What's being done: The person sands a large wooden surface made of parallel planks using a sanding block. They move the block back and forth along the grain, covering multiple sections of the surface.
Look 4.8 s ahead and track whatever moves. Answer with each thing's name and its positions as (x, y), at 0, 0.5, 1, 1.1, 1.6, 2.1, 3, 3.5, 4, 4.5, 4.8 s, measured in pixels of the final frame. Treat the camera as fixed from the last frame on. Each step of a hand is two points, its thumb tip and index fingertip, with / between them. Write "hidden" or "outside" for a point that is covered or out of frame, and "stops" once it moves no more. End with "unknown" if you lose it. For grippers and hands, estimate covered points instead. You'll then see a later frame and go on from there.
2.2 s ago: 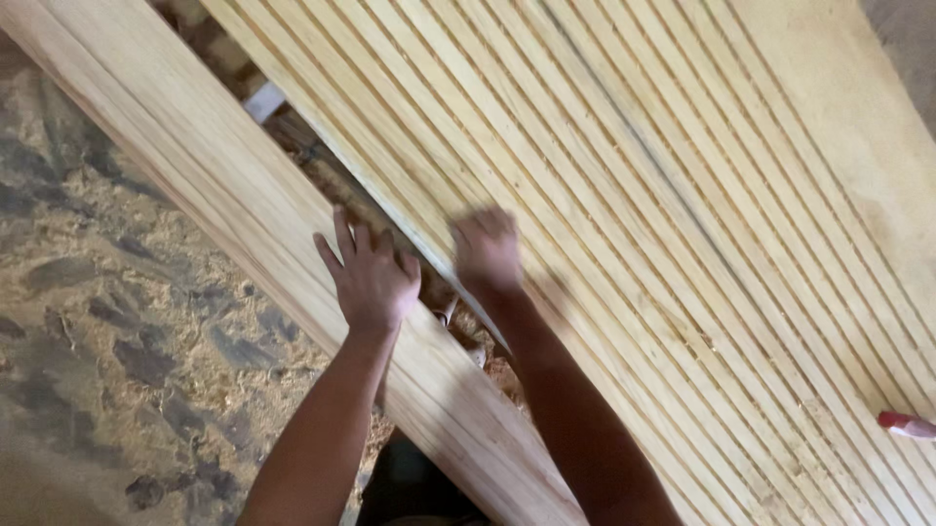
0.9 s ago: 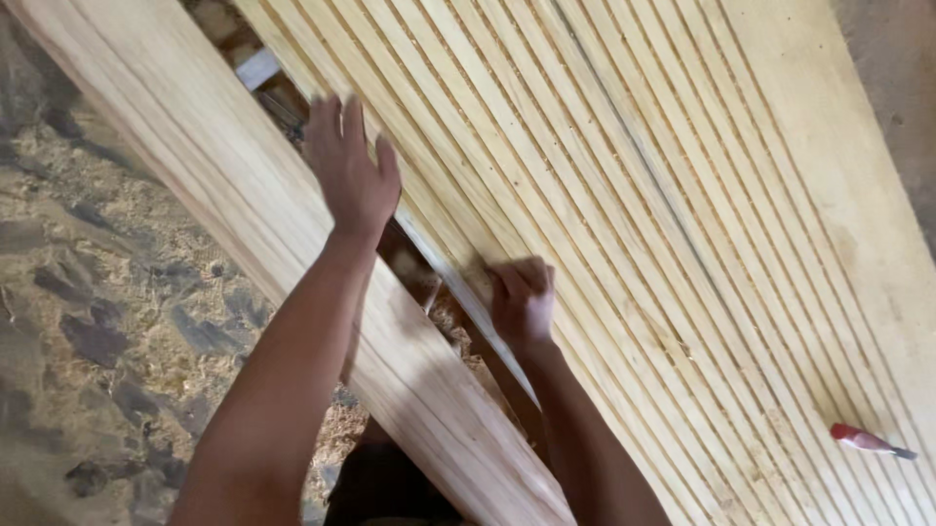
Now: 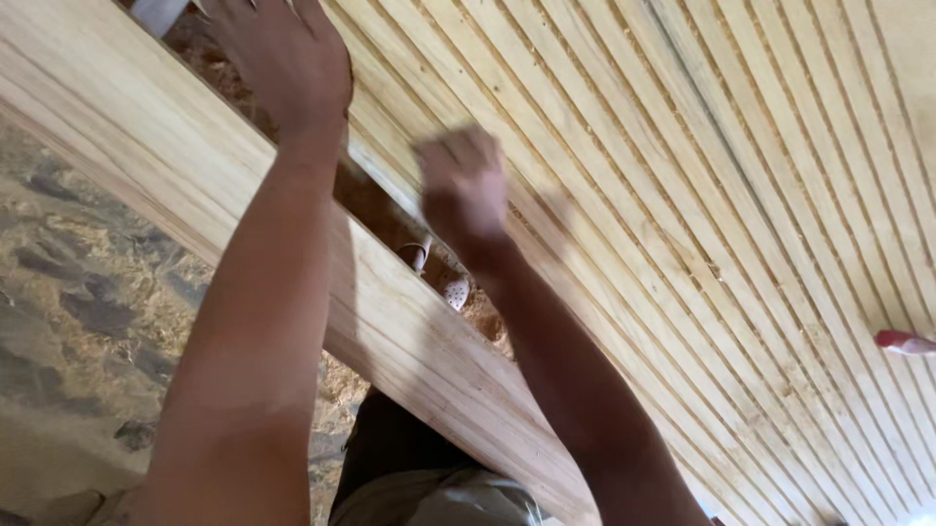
small folded dark brown sandpaper piece: (420, 149) (395, 135) (437, 394) (454, 393) (541, 386) (613, 377) hidden hidden hidden (579, 410) (572, 364)
right hand: (430, 150)/(418, 149) (409, 153)/(405, 147) (441, 397)/(438, 396) (390, 415)/(386, 413) (545, 395)/(543, 388) (615, 385)/(624, 381) (627, 338)/(630, 334) (452, 328)/(451, 323) (458, 317)/(455, 313) (601, 396)/(592, 392) (577, 362)/(579, 356)

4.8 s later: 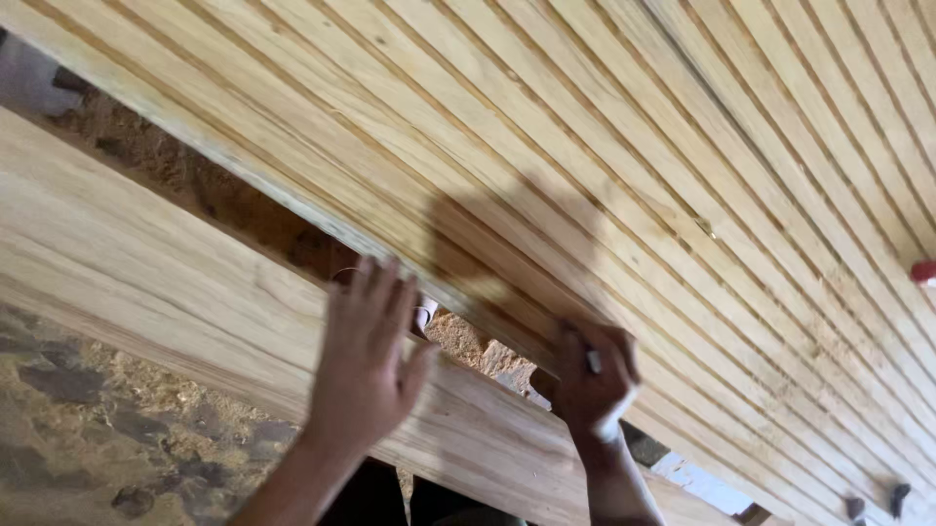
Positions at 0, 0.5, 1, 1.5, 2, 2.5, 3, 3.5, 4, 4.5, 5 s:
small folded dark brown sandpaper piece: (567, 336) (574, 348) (509, 301) (732, 441) (730, 422) (727, 405) (732, 395) (701, 398) (634, 387) (655, 400) (675, 415)
left hand: (439, 344)/(404, 273) (517, 369)/(512, 312) (511, 341)/(507, 305) (613, 404)/(627, 367) (663, 421)/(679, 386) (647, 424)/(666, 394) (627, 421)/(637, 389) (649, 427)/(653, 396) (607, 398)/(618, 357) (603, 394)/(611, 353) (598, 390)/(605, 349)
right hand: (574, 332)/(574, 324) (587, 366)/(588, 351) (523, 334)/(527, 319) (739, 441)/(743, 438) (739, 427)/(743, 420) (719, 406)/(735, 402) (724, 423)/(746, 402) (700, 438)/(713, 410) (654, 406)/(651, 398) (671, 405)/(666, 405) (685, 416)/(675, 415)

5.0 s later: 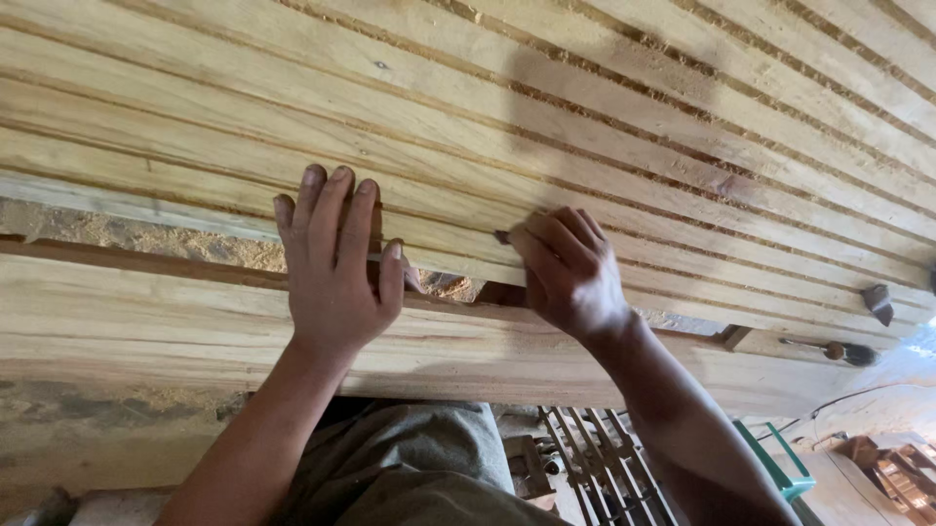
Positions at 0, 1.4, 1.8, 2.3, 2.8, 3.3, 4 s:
small folded dark brown sandpaper piece: (503, 235) (479, 222) (498, 223) (487, 220) (462, 212) (436, 205) (261, 154)
left hand: (393, 237)/(369, 181) (391, 239)/(365, 180) (387, 236)/(363, 179) (355, 244)/(326, 183) (352, 243)/(323, 190) (320, 242)/(303, 193) (298, 248)/(244, 193)
right hand: (517, 232)/(503, 235) (489, 213)/(477, 224) (508, 210)/(492, 213) (490, 214)/(477, 216) (460, 203)/(455, 206) (439, 198)/(433, 206) (287, 155)/(273, 157)

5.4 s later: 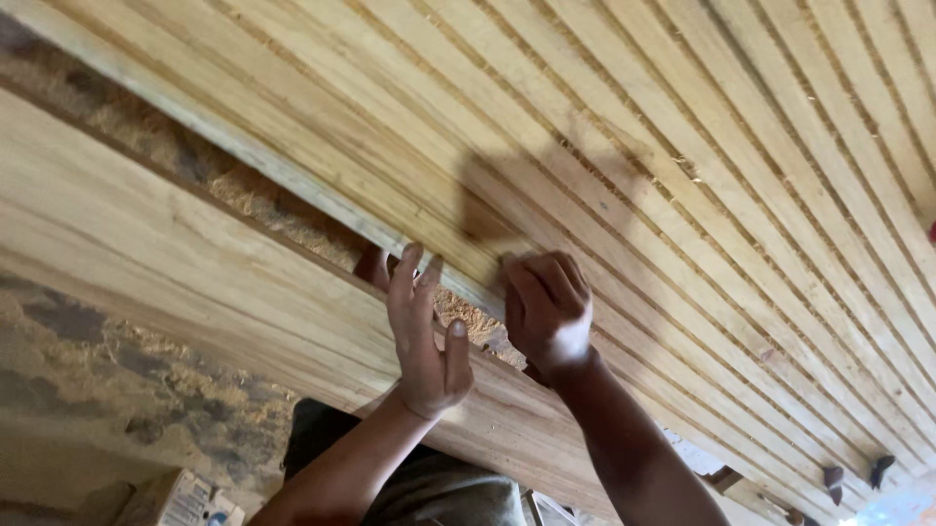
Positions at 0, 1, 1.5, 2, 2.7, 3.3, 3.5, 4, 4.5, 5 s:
small folded dark brown sandpaper piece: (505, 260) (574, 297) (552, 274) (607, 329) (651, 353) (625, 331) (642, 341) (641, 340) (613, 328) (652, 349)
left hand: (451, 316)/(436, 260) (510, 314)/(506, 269) (517, 315)/(512, 272) (516, 314)/(515, 274) (518, 313)/(515, 275) (516, 310)/(512, 276) (519, 309)/(510, 275) (516, 310)/(504, 275) (504, 312)/(496, 270) (502, 314)/(496, 270)
right hand: (504, 254)/(502, 251) (581, 295)/(575, 302) (564, 304)/(565, 302) (622, 335)/(617, 335) (657, 347)/(647, 352) (632, 342)/(632, 341) (642, 344)/(638, 340) (644, 343)/(640, 341) (621, 332)/(618, 333) (654, 350)/(659, 343)

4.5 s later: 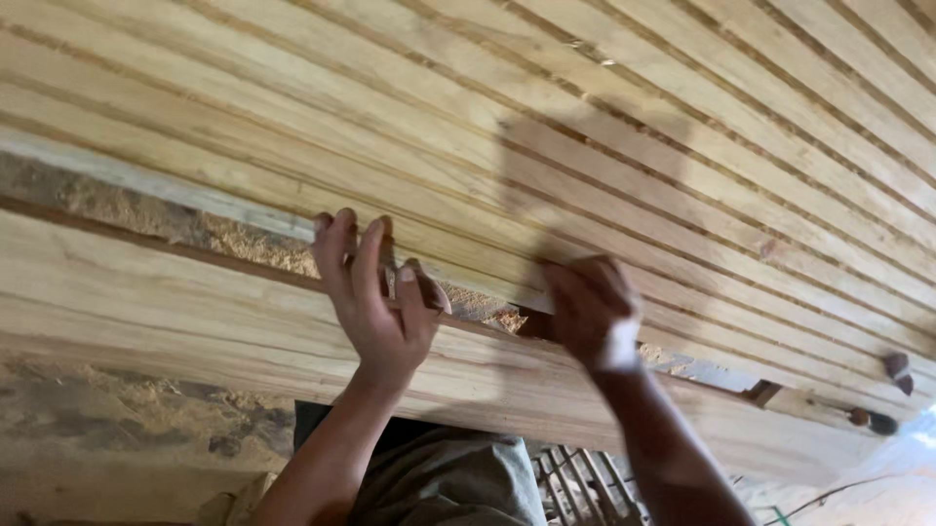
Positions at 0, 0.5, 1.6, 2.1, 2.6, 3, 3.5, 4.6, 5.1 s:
small folded dark brown sandpaper piece: (541, 263) (590, 277) (572, 295) (567, 299) (531, 291) (515, 286) (549, 291) (667, 332) (597, 314)
left hand: (403, 270)/(379, 227) (397, 271)/(379, 226) (418, 264)/(406, 223) (429, 269)/(414, 228) (437, 274)/(421, 231) (438, 274)/(420, 231) (441, 277)/(421, 233) (426, 273)/(415, 231) (424, 280)/(409, 240)
right hand: (551, 266)/(548, 267) (594, 277)/(594, 268) (573, 301)/(570, 299) (581, 308)/(568, 301) (557, 301)/(543, 296) (545, 286)/(529, 291) (563, 296)/(553, 298) (672, 333)/(661, 329) (602, 323)/(594, 309)

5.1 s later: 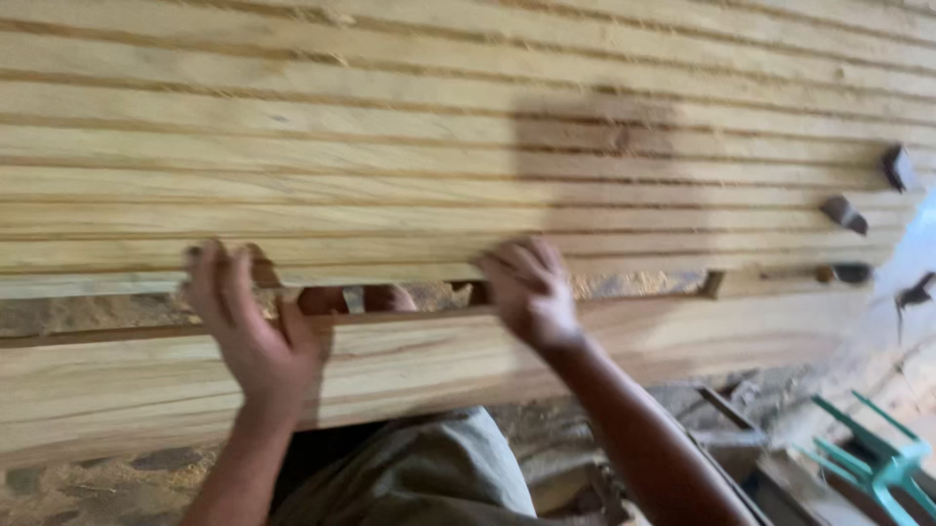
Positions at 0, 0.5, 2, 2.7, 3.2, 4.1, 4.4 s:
small folded dark brown sandpaper piece: (481, 262) (518, 249) (153, 251) (195, 254) (139, 255) (188, 247) (198, 256)
left hand: (282, 278)/(241, 241) (268, 299)/(238, 261) (148, 304)/(85, 273) (159, 307)/(96, 275) (160, 304)/(105, 271) (148, 315)/(77, 281) (153, 312)/(83, 281)
right hand: (491, 269)/(475, 258) (537, 251)/(527, 245) (184, 240)/(166, 244) (204, 264)/(183, 259) (138, 249)/(138, 255) (198, 245)/(206, 255) (216, 248)/(213, 255)

